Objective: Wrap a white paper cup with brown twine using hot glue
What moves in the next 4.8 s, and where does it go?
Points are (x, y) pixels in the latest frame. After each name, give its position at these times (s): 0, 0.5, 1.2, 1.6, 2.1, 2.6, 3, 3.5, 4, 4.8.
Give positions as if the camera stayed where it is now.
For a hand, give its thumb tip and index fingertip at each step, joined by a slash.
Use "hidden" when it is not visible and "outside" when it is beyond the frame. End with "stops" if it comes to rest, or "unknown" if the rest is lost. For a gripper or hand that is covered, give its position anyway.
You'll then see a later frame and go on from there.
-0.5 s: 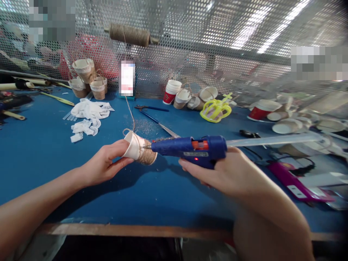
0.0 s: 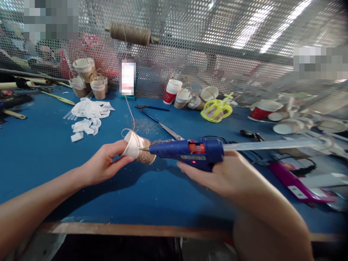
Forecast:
blue hot glue gun: (190, 152) (192, 152) (191, 150) (188, 153) (194, 145) (195, 144) (197, 144) (196, 145) (192, 149) (189, 154)
right hand: (181, 162)/(183, 166) (180, 160)/(188, 167) (179, 158)/(194, 171) (177, 163)/(180, 164) (182, 155)/(198, 169) (181, 155)/(198, 169) (182, 157)/(200, 170) (183, 157)/(203, 171) (181, 159)/(190, 168) (180, 164)/(188, 169)

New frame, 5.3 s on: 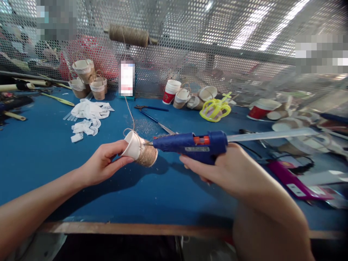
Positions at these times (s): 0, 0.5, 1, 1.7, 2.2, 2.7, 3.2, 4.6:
white paper cup partly wrapped in twine: (140, 149) (142, 152) (140, 152) (138, 159) (143, 168) (144, 165) (146, 165) (138, 144)
blue hot glue gun: (195, 145) (190, 141) (189, 121) (180, 126) (186, 130) stops
brown twine strand: (132, 120) (132, 120) (132, 120) (132, 120) (131, 132) (142, 124) (139, 127) (126, 121)
left hand: (131, 158)/(134, 159) (131, 161)/(135, 162) (132, 159)/(135, 158) (135, 157)/(133, 162) (136, 166)/(133, 173) (136, 159)/(139, 165) (135, 166)/(134, 174) (139, 147)/(142, 143)
right hand: (180, 156)/(202, 171) (178, 154)/(195, 167) (182, 128)/(187, 129) (180, 122)/(183, 122) (136, 142)/(133, 147) (153, 137)/(154, 142) (150, 138)/(152, 146) (143, 143)/(144, 133)

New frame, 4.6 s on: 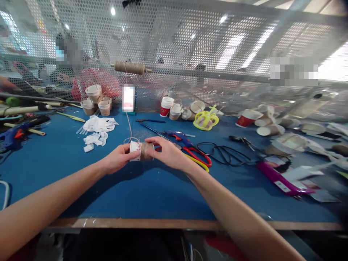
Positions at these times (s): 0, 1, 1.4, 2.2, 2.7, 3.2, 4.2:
white paper cup partly wrapped in twine: (141, 151) (148, 165) (145, 163) (142, 157) (140, 152) stops
blue hot glue gun: (180, 137) (180, 137) (179, 137) (184, 125) (174, 140) (169, 148) (168, 154)
brown twine strand: (131, 133) (135, 140) (130, 132) stops
left hand: (142, 153)/(145, 150) (145, 164)/(149, 168) (143, 162)/(148, 165) (140, 157)/(144, 161) (138, 155)/(140, 158) (137, 157)/(141, 160) (138, 156)/(145, 156)
right hand: (146, 150)/(145, 142) (152, 144)/(151, 149) (178, 135)/(181, 137) (179, 131)/(180, 134) (165, 150)/(169, 153) (163, 158)/(173, 165) (166, 161)/(168, 165)

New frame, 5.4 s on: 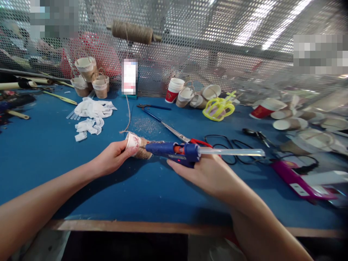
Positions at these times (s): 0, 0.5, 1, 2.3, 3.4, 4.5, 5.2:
blue hot glue gun: (176, 152) (176, 152) (175, 153) (181, 145) (183, 145) (181, 140) (197, 119)
left hand: (139, 148)/(147, 147) (140, 149)/(147, 148) (140, 148)/(147, 148) (138, 155)/(141, 156) (137, 154)/(143, 155) (138, 157)/(140, 160) (137, 153)/(137, 157)
right hand: (172, 158)/(177, 164) (173, 158)/(175, 165) (172, 158)/(175, 166) (174, 154)/(187, 165) (172, 157)/(182, 164) (170, 150)/(179, 160) (192, 122)/(190, 127)

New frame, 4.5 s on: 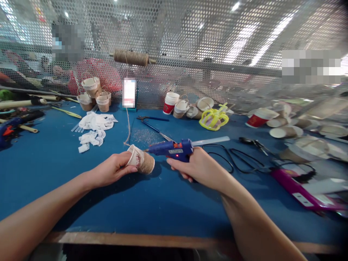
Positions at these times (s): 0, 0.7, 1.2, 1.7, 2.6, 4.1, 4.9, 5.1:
white paper cup partly wrapped in twine: (141, 159) (140, 158) (144, 164) (149, 185) (148, 178) (150, 175) stops
blue hot glue gun: (175, 150) (192, 130) (185, 136) (187, 142) stops
brown twine strand: (129, 133) (129, 133) (129, 133) (130, 146) (139, 136) (139, 142) stops
left hand: (137, 167)/(138, 170) (136, 163)/(136, 167) (137, 170)/(138, 173) (143, 190)/(145, 196) (144, 182)/(148, 187) (143, 187)/(141, 192) (144, 177)/(151, 182) (143, 178)/(152, 180)
right hand: (166, 160)/(175, 169) (187, 133)/(187, 138) (186, 134)/(188, 135) (140, 159)/(141, 165) (154, 150)/(156, 154) (151, 156)/(154, 163) (151, 159)/(152, 162) (150, 159)/(151, 162)

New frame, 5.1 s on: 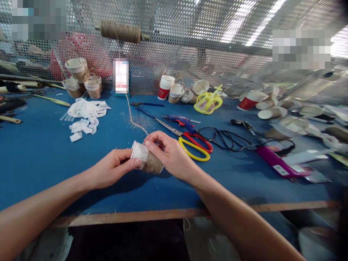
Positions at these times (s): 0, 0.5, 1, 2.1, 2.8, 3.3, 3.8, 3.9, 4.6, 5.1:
white paper cup partly wrapped in twine: (147, 158) (148, 156) (143, 148) (141, 148) stops
blue hot glue gun: (183, 123) (183, 123) (183, 123) (188, 107) (178, 136) (176, 140) (177, 143) (177, 144) (179, 142) (179, 142)
brown twine strand: (134, 124) (133, 128) (124, 121) stops
left hand: (142, 161)/(150, 163) (141, 160)/(147, 165) (139, 151)/(144, 148) (140, 153)/(145, 144) (137, 147)/(140, 146) (138, 147)/(141, 146) (138, 147)/(143, 145) (138, 147)/(143, 144) (137, 149)/(141, 148) (137, 149)/(139, 151)
right hand: (148, 143)/(149, 146) (149, 138)/(148, 141) (143, 157)/(142, 138) (182, 118)/(183, 119) (170, 148)/(185, 159) (171, 150)/(186, 158) (171, 152)/(176, 156) (171, 152)/(174, 156) (173, 150)/(182, 158) (174, 150)/(184, 160)

